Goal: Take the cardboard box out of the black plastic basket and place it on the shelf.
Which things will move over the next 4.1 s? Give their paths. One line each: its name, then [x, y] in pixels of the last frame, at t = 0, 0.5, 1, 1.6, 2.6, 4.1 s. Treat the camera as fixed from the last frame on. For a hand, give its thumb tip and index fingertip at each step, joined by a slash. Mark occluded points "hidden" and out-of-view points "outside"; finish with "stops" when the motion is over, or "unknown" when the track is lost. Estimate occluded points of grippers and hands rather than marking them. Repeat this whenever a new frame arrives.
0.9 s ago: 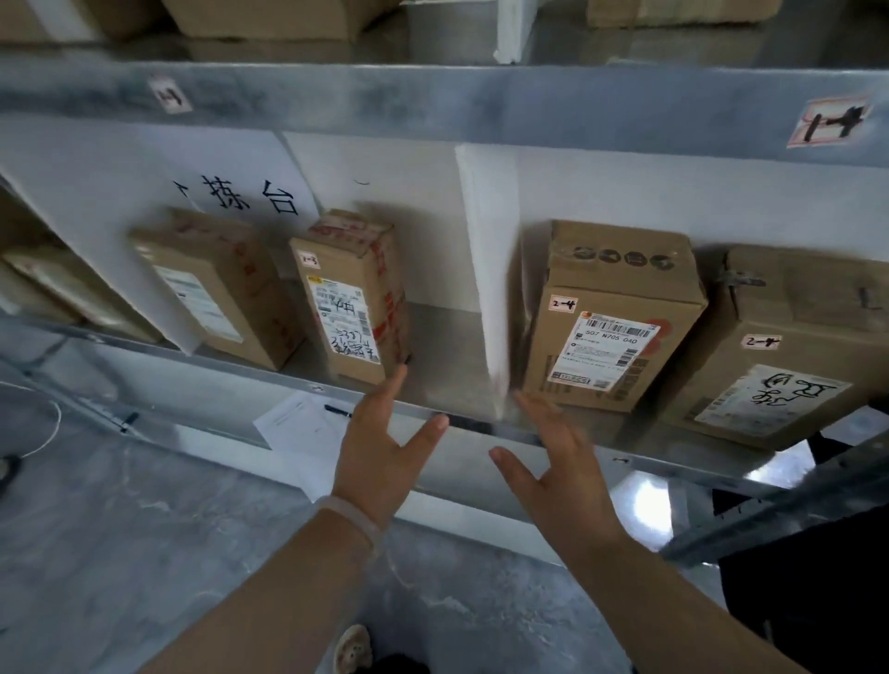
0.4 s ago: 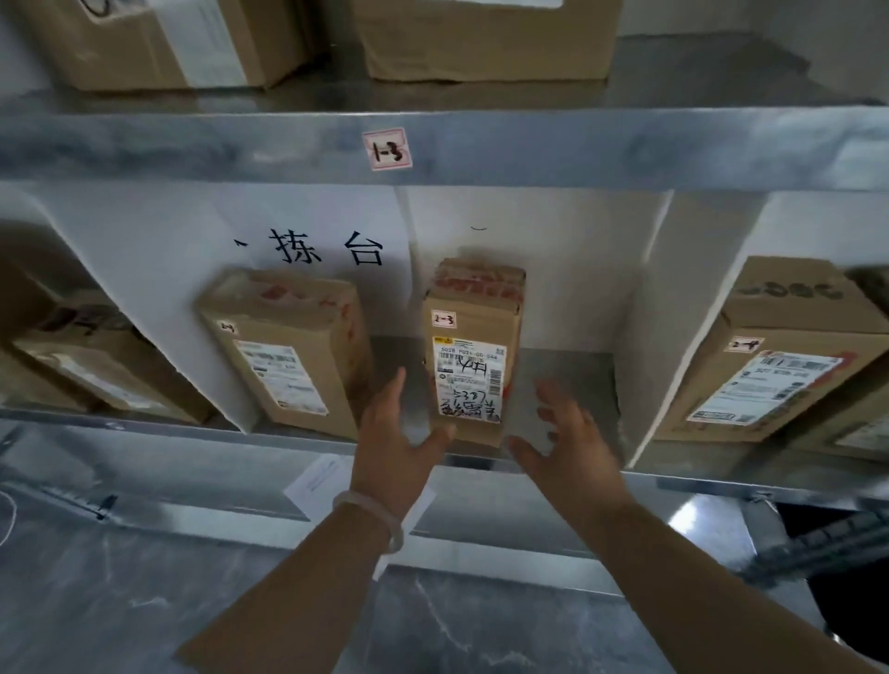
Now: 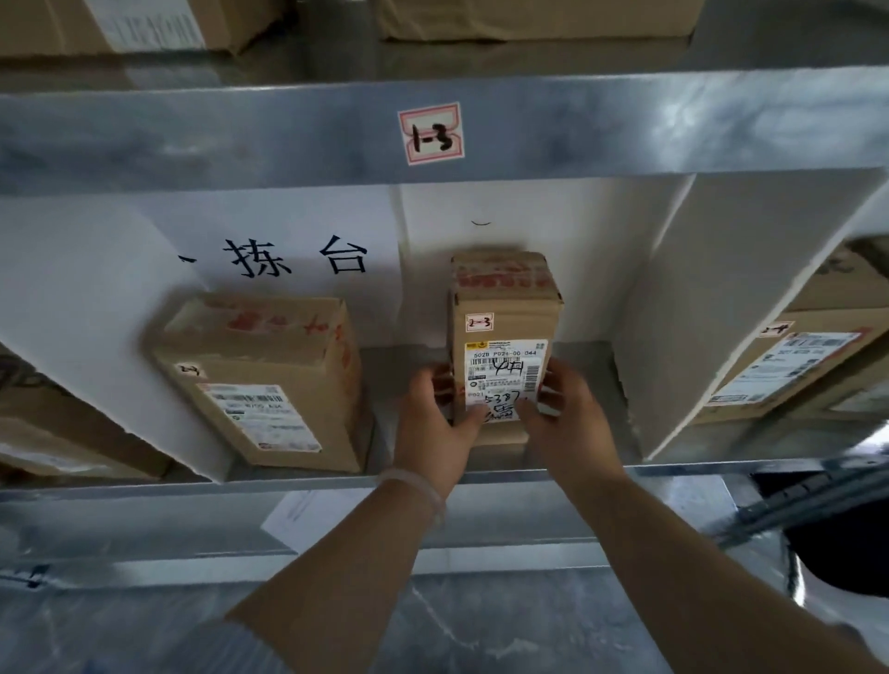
narrow cardboard box with red-printed tape and scribbled label: [501, 347] [527, 333] [545, 342] stops
wider cardboard box with red-printed tape and white label: [267, 385] [267, 385] [267, 385] [322, 366] [350, 374] [350, 374]
small cardboard box with bold black characters: [62, 431] [62, 431] [62, 431] [62, 431] [62, 431] [74, 385]
left hand: [484, 405]/[463, 378] [500, 398]/[473, 358] [329, 478]/[290, 439] [304, 421]/[268, 410] [289, 481]/[239, 443] [67, 424]/[33, 406]
right hand: [516, 398]/[532, 361] [532, 398]/[560, 357] [407, 477]/[423, 414] [353, 417]/[380, 364] [357, 467]/[372, 406] [115, 420]/[147, 401]

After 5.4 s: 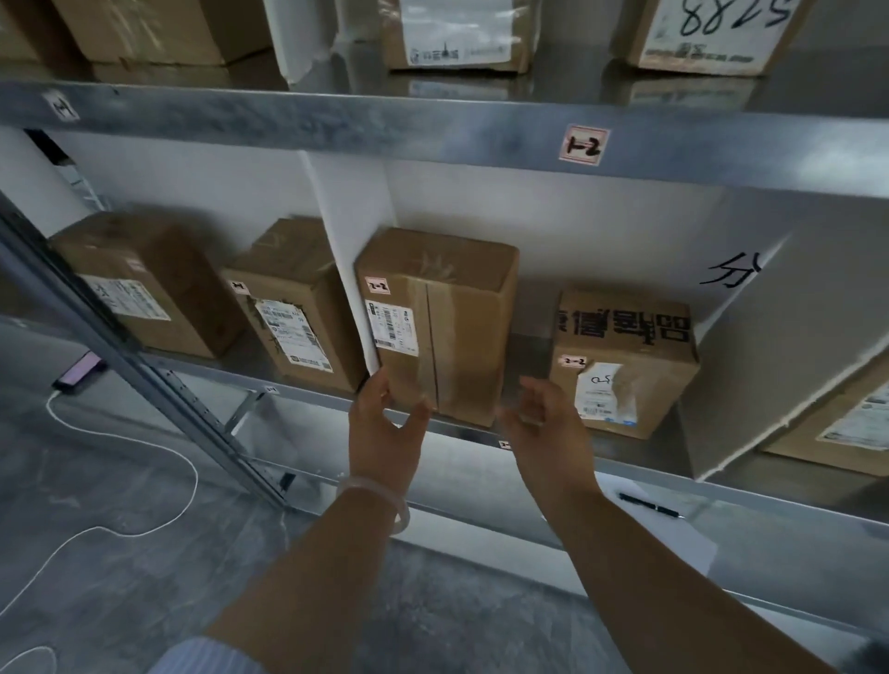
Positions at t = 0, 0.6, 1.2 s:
large cardboard box with vertical tape seam: [438, 325] [453, 323] [472, 311]
left hand: [432, 399]/[409, 371] [431, 399]/[386, 355] [454, 375]/[415, 337]
right hand: [498, 406]/[508, 381] [485, 379]/[497, 365] [497, 383]/[519, 355]

